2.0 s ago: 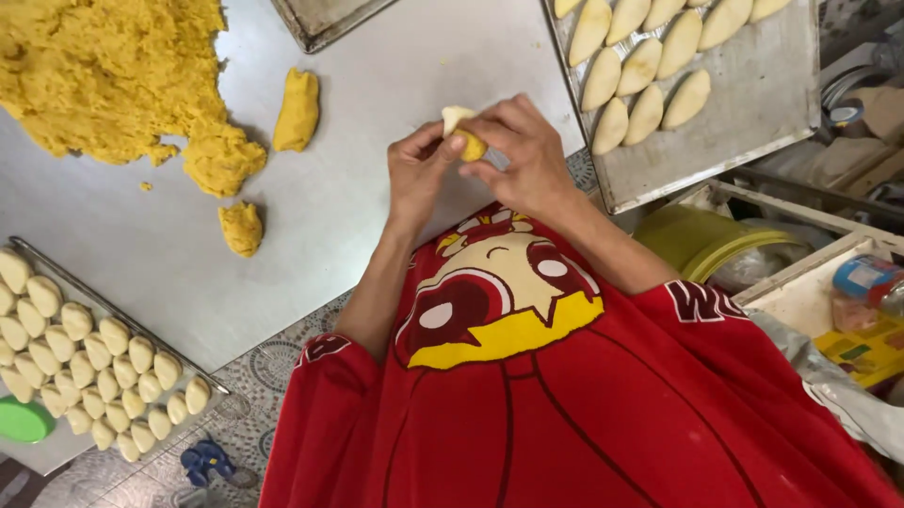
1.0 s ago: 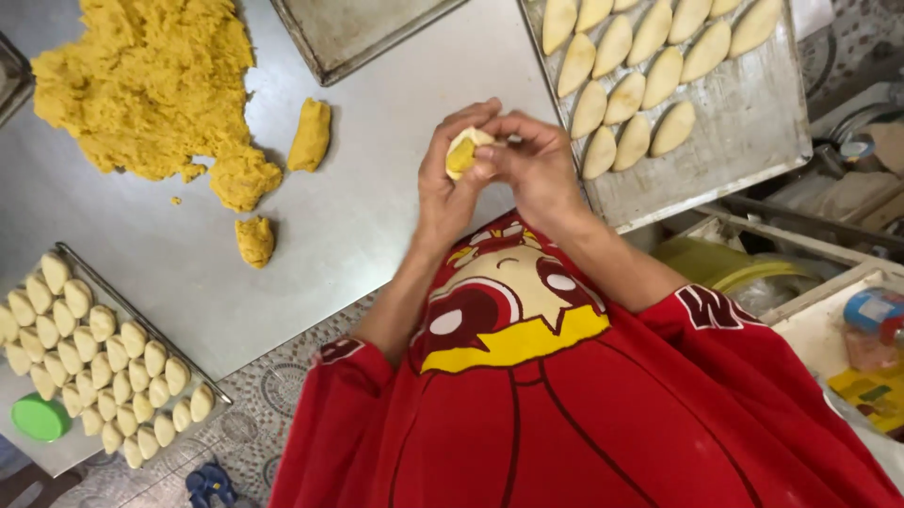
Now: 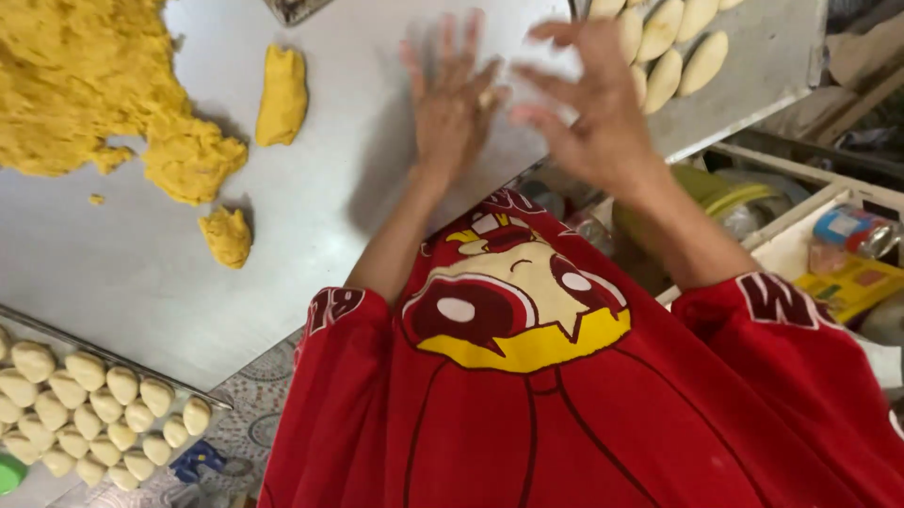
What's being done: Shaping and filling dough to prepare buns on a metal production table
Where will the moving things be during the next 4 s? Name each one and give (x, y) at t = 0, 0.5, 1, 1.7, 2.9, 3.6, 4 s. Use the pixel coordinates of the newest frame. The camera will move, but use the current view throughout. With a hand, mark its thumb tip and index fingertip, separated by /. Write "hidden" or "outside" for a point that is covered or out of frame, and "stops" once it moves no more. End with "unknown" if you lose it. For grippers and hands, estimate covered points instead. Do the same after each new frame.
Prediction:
pale dough bun: (487, 97) (473, 110) (458, 123) (586, 95) outside (747, 30) (750, 17)
yellow filling log: (281, 96) (281, 96) (281, 96) (361, 132) (389, 152) (392, 121) (421, 112)
left hand: (514, 98)/(509, 53) (475, 178)/(389, 102) (505, 227)/(478, 159) (380, 142)/(352, 106) (442, 171)/(405, 130) (396, 136)/(389, 103) (452, 128)/(414, 94)

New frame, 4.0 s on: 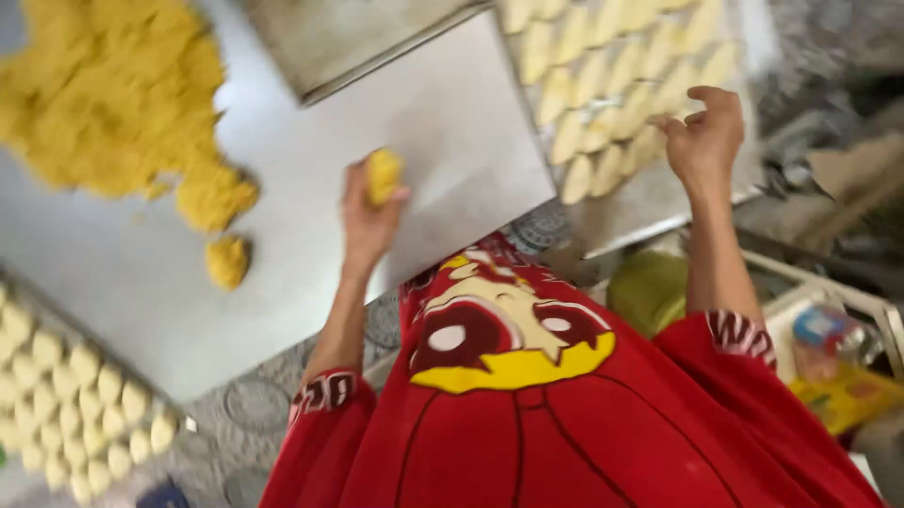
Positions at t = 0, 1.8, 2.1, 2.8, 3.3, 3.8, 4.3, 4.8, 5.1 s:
yellow filling log: (381, 176) (319, 188) stops
pale dough bun: hidden hidden hidden (355, 138) (388, 200) (325, 197) (297, 213) (304, 218) (371, 214)
yellow filling ball: hidden hidden hidden (387, 114) (422, 204) (320, 224) (274, 250) (269, 242) hidden
left hand: (398, 188)/(371, 161) (259, 122)/(255, 108) (251, 137)/(248, 124) (348, 142)/(323, 117) (375, 205)/(379, 208) (312, 224)/(312, 209) (256, 247)/(253, 219) (226, 217)/(269, 208) (344, 249)/(351, 205)

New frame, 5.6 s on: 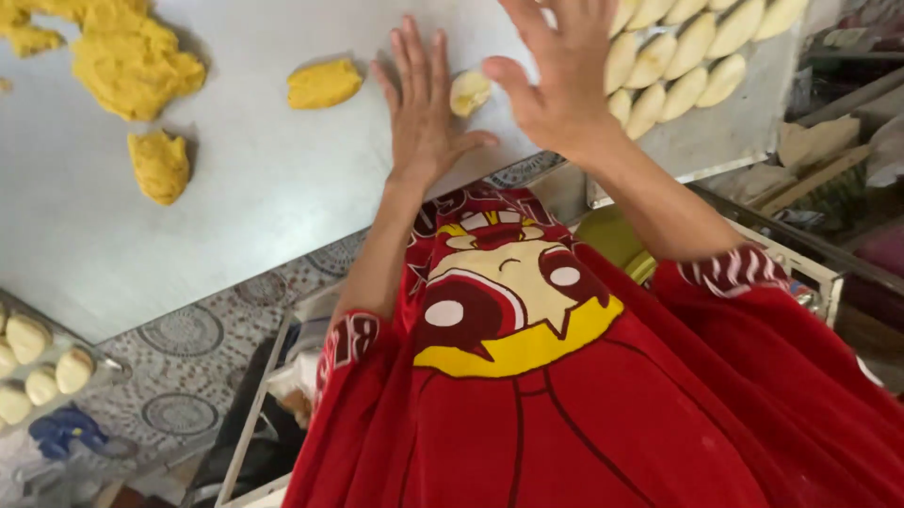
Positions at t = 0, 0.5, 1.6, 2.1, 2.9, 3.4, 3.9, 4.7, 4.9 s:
yellow filling log: (323, 85) (323, 85) (344, 106) (372, 101) (444, 126) (330, 88) stops
pale dough bun: (470, 93) (467, 128) (518, 127) (754, 88) (767, 57) stops
pale dough bun: hidden hidden hidden hidden hidden hidden outside (481, 113) (506, 131)
yellow filling ball: hidden hidden hidden hidden (484, 99) hidden hidden (550, 100) (526, 136)
left hand: (501, 146)/(439, 47) (463, 178)/(390, 111) (369, 121)/(356, 91) (391, 68)/(333, 22) (458, 137)/(438, 117) (304, 41)/(284, 24) (276, 40)/(270, 22) (479, 107)/(481, 103) (521, 143)/(507, 115)
right hand: (484, 78)/(483, 0) (386, 96)/(402, 41) (531, 138)/(543, 117) (767, 80)/(802, 47) (471, 113)/(468, 83) outside outside (534, 128)/(540, 70) (510, 172)/(521, 116)

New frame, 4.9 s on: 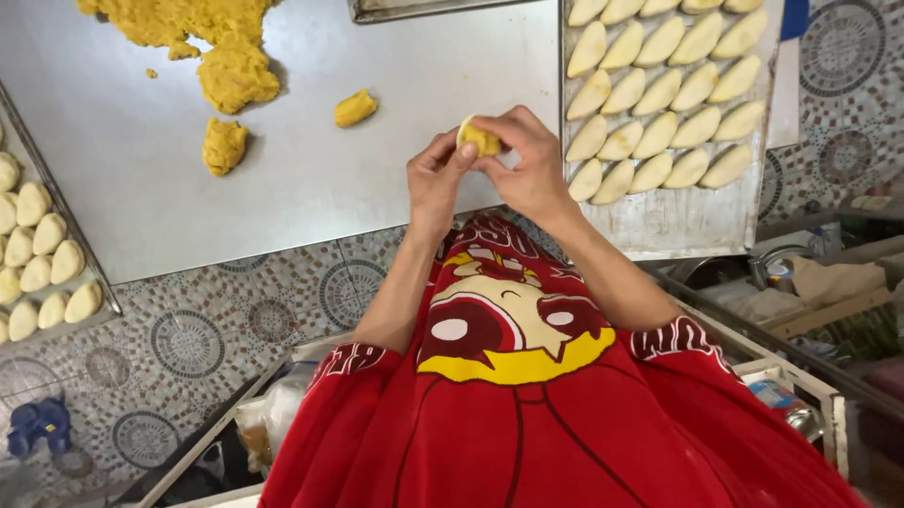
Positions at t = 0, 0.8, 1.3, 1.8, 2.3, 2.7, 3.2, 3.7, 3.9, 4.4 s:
yellow filling log: (356, 109) (356, 109) (356, 109) (356, 109) (356, 109) (356, 109) (356, 109) (402, 332) (397, 272) (404, 325)
pale dough bun: (468, 133) (568, 383) outside outside (510, 466) (528, 355) (545, 362) (563, 370) (605, 401) (587, 405)
yellow filling ball: (483, 140) (568, 393) hidden hidden hidden hidden hidden hidden hidden hidden
left hand: (478, 144)/(475, 127) (552, 382)/(566, 361) outside outside outside/(456, 440) (547, 412)/(517, 338) (500, 409)/(489, 380) (424, 340)/(411, 319) (420, 271)/(381, 238) (429, 344)/(419, 332)
right hand: (467, 166)/(477, 118) (555, 392)/(574, 378) outside outside (485, 452)/(529, 426) (524, 329)/(521, 314) (462, 318)/(476, 276) (553, 382)/(574, 359) (600, 418)/(622, 387) (588, 414)/(600, 390)

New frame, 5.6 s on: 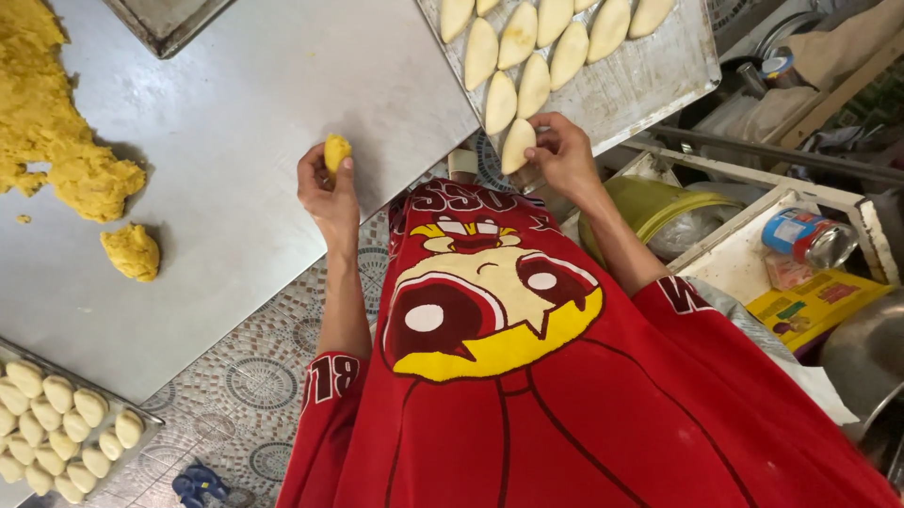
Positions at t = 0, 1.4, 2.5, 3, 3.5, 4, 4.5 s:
yellow filling log: (336, 154) (373, 156) (213, 134) stops
pale dough bun: hidden hidden hidden hidden hidden outside (275, 128)
yellow filling ball: hidden hidden (395, 57) (451, 167) (441, 172) (429, 108) (335, 112)
left hand: (346, 156)/(324, 142) (371, 165)/(339, 138) outside unknown
right hand: (524, 151)/(527, 123) (494, 147)/(493, 107) (378, 63)/(394, 57) (437, 127)/(443, 144) (429, 150)/(431, 155) (398, 113)/(400, 113) (265, 124)/(266, 108)

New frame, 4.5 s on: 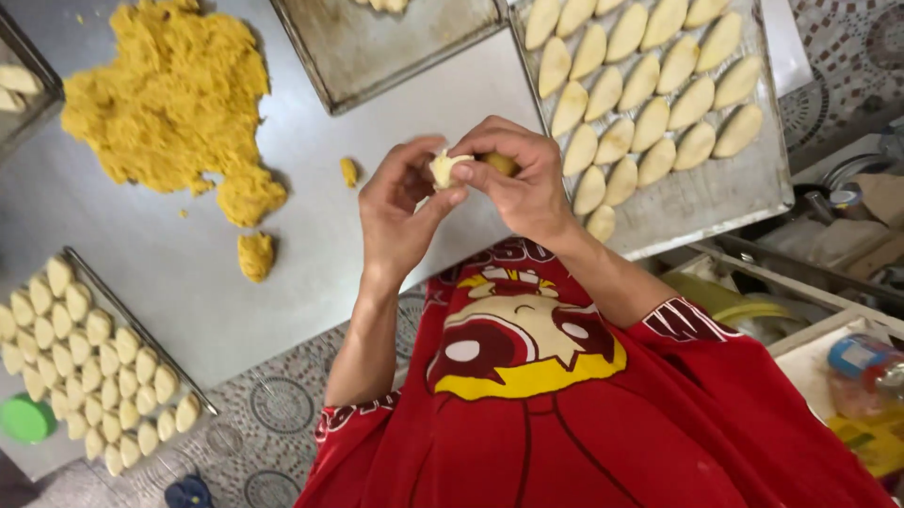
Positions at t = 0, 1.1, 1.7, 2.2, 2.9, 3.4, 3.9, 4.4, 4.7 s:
yellow filling log: (349, 172) (349, 172) (349, 172) (349, 172) (349, 172) (349, 172) (349, 172) (347, 164) (382, 200)
pale dough bun: (449, 169) (455, 187) (460, 223) (431, 236) (429, 214) (429, 204) (469, 211) (515, 220) (655, 225)
yellow filling ball: (499, 165) (454, 203) (458, 229) hidden hidden hidden hidden hidden hidden
left hand: (466, 188)/(440, 144) (448, 192)/(453, 181) (471, 236)/(447, 195) (446, 258)/(448, 214) (346, 277)/(283, 223) (327, 275)/(281, 233) (255, 288)/(239, 269) (351, 192)/(339, 155) (387, 205)/(379, 183)
right hand: (448, 165)/(449, 154) (450, 209)/(451, 177) (472, 221)/(475, 202) (448, 246)/(441, 223) (375, 208)/(384, 157) (438, 200)/(434, 193) (388, 196)/(397, 158) (519, 231)/(528, 209) (650, 232)/(672, 211)

